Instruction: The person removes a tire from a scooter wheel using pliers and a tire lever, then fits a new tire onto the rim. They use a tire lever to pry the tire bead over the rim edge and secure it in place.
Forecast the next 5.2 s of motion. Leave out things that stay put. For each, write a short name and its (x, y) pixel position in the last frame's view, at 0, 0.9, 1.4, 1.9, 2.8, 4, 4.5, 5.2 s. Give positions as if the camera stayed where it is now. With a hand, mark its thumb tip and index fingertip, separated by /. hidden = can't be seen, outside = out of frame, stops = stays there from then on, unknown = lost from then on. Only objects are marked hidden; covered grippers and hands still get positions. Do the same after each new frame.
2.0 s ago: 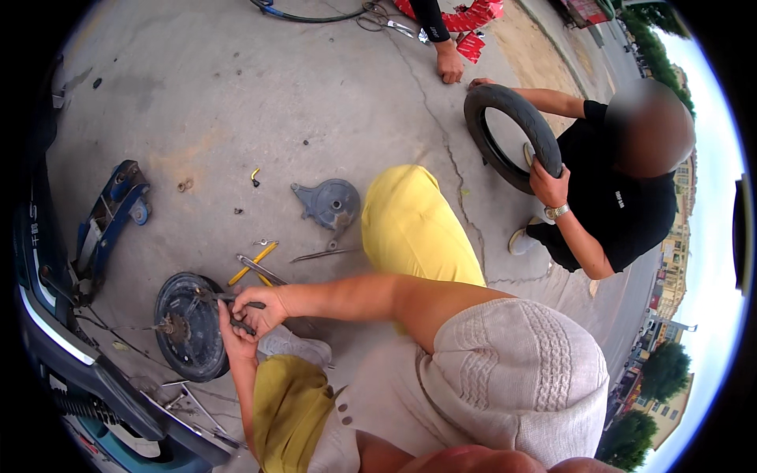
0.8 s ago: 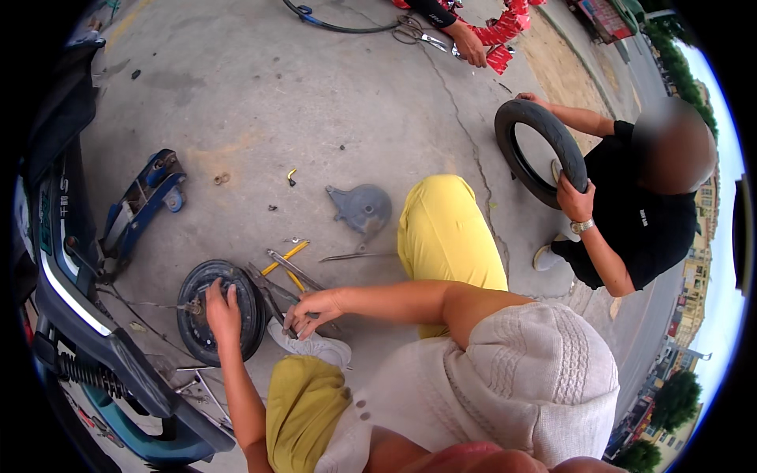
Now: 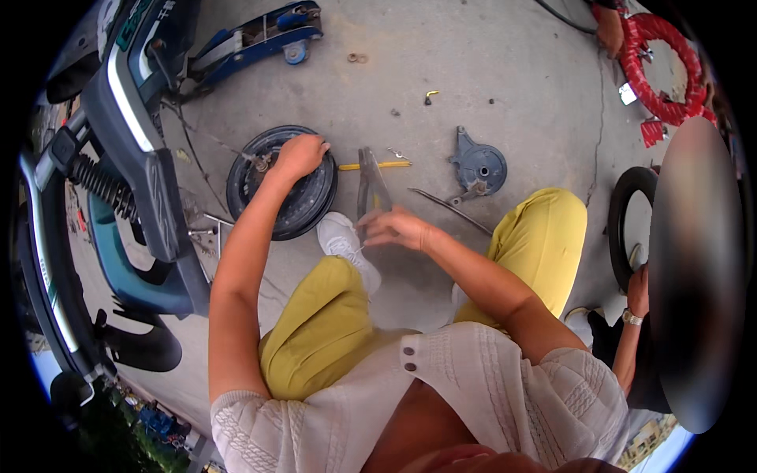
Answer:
pliers with dark green handles: (371, 187) (310, 191) (314, 201) (331, 215) hidden (333, 191) stops
left hand: (327, 145)/(315, 149) (316, 133)/(308, 144) (313, 178)/(311, 206) (348, 177)/(329, 210) (346, 186)/(356, 194) (341, 184)/(336, 191) (343, 186)/(340, 194) (348, 188)/(345, 195)
right hand: (375, 223)/(362, 224) (322, 201)/(305, 207) (304, 201)/(302, 208) (320, 204)/(322, 211) (329, 217)/(330, 215) (639, 194)/(656, 194) (591, 103)/(592, 94) (630, 60)/(619, 54)

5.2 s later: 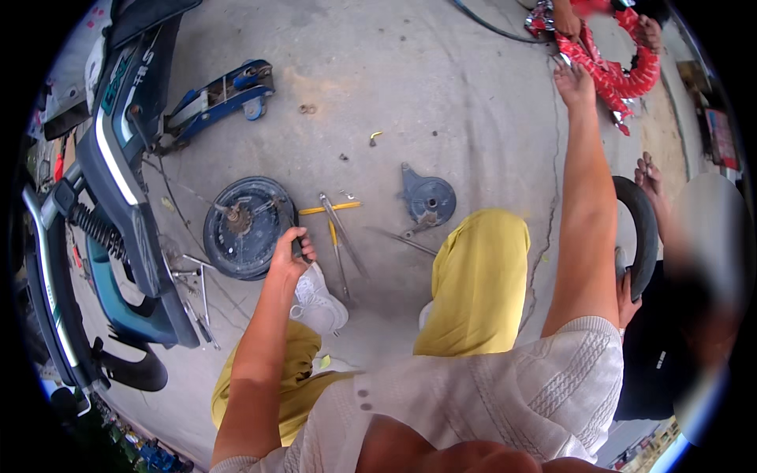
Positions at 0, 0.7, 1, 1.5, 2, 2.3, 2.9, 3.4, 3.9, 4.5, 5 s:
large metal scissors with loop handles: hidden hidden hidden (484, 79) (458, 98) (485, 109) (427, 144) (375, 206) (335, 210) (313, 206) (311, 189)
right hand: (579, 64)/(568, 61) (565, 68)/(550, 63) (562, 75)/(547, 69) (506, 78)/(487, 78) (465, 91)/(449, 75) (494, 114)/(494, 105) (431, 163)/(428, 155) (381, 223)/(392, 210) (347, 216)/(352, 198) (319, 220)/(322, 213) (324, 200)/(321, 194)

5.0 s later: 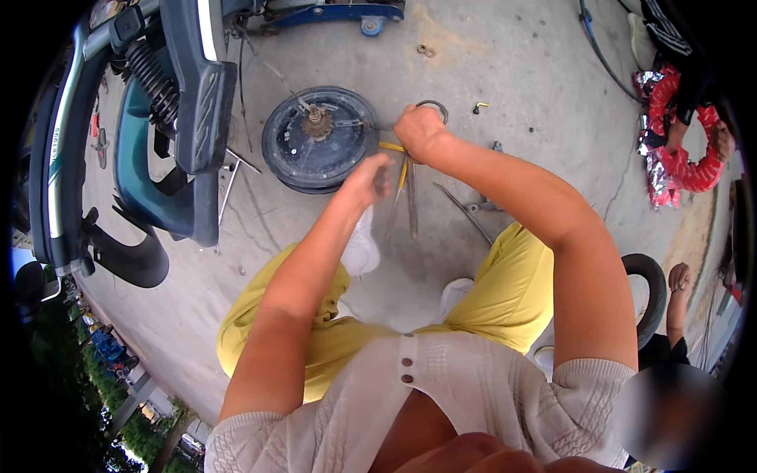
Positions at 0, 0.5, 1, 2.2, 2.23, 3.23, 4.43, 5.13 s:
pliers with dark green handles: (377, 163) (376, 162) (374, 160) (382, 154) (382, 154) (359, 149) (325, 154) (335, 141)
large metal scissors with loop handles: (408, 125) (392, 115) (398, 115) (398, 123) (397, 125) (391, 157) (354, 168) (349, 160)
left hand: (390, 161)/(387, 163) (391, 161)/(386, 165) (390, 163)/(385, 167) (395, 152)/(393, 155) (394, 152)/(392, 155) (371, 149)/(375, 155) (319, 158)/(331, 172) (335, 144)/(335, 162)
right hand: (416, 141)/(415, 134) (408, 135)/(401, 125) (420, 113)/(418, 112) (409, 138)/(413, 131) (409, 140)/(412, 132) (391, 134)/(380, 155) (356, 164)/(343, 183) (347, 152)/(343, 170)

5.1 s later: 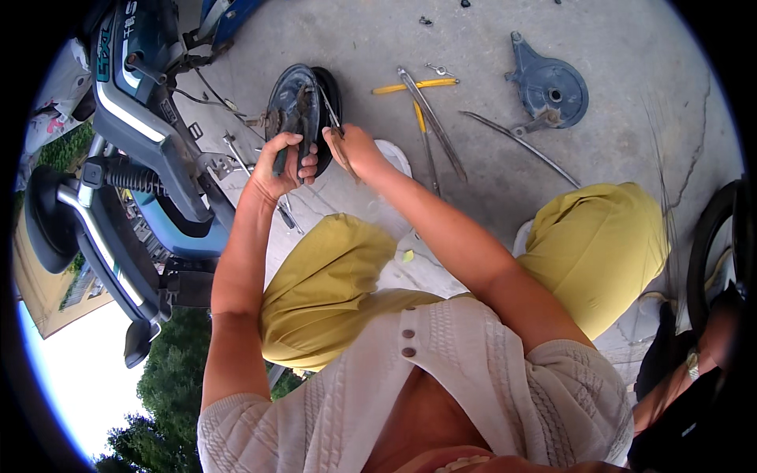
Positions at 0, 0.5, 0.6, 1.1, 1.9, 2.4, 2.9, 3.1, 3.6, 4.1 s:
large metal scissors with loop handles: (337, 132) (333, 131) (333, 129) (349, 124) (340, 121) (355, 112) (384, 90) (379, 106) (348, 126) (380, 105)
right hand: (324, 131)/(339, 143) (326, 131)/(342, 135) (328, 133)/(346, 132) (338, 117)/(341, 131) (320, 116)/(344, 125) (343, 116)/(355, 119) (380, 95)/(389, 107) (364, 110)/(374, 124) (342, 129)/(356, 131) (377, 114)/(385, 116)

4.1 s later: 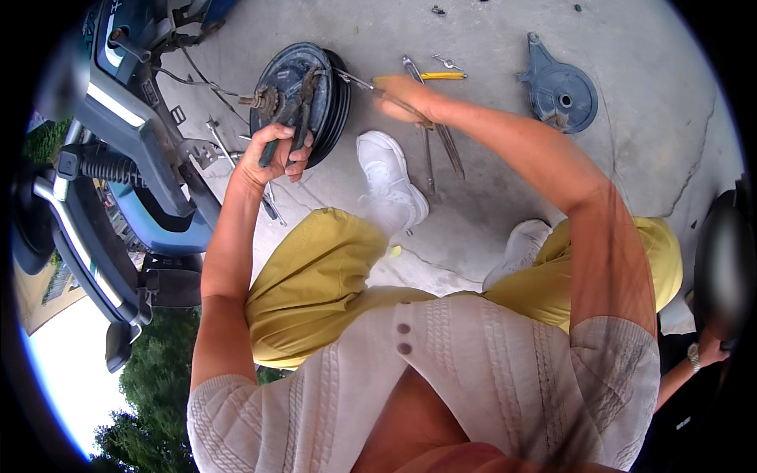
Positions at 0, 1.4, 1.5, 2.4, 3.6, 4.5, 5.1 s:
pliers with dark green handles: (296, 117) (291, 116) (295, 116) (328, 76) outside stops
large metal scissors with loop handles: (381, 93) (346, 114) (347, 112) (507, 33) (564, 36) (549, 2) (559, 15)
left hand: (285, 128)/(305, 141) (286, 127)/(309, 139) (284, 127)/(308, 138) (354, 95)/(369, 96) outside (306, 183)/(279, 153) (337, 150)/(334, 129)
right hand: (378, 102)/(385, 105) (348, 113)/(339, 124) (352, 111)/(342, 119) (490, 40)/(502, 39) (537, 32)/(546, 29) (557, 13)/(562, 3) (409, 110)/(399, 90)

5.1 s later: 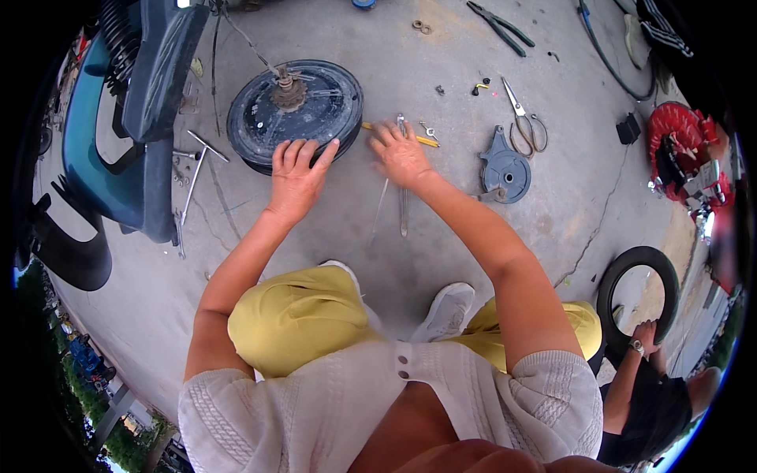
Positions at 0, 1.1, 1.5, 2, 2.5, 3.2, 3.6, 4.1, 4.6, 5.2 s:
dark metal scooter wheel rim with hub motor: (295, 115) (329, 90) (330, 79) (328, 74) (328, 64) (322, 60) (321, 58) hidden hidden hidden
left hand: (317, 170)/(336, 144) (305, 117)/(288, 81) (320, 67)/(317, 24) (336, 50)/(333, 22) (340, 34)/(327, 14) (334, 27)/(317, 10) (340, 28)/(321, 10) (343, 32)/(325, 8) (330, 34)/(311, 16) (329, 28)/(310, 11)
right hand: (381, 163)/(380, 142) (346, 32)/(357, 55) (479, 54)/(474, 66) (638, 180)/(637, 174) (653, 216)/(654, 213) (587, 94)/(572, 96) unknown

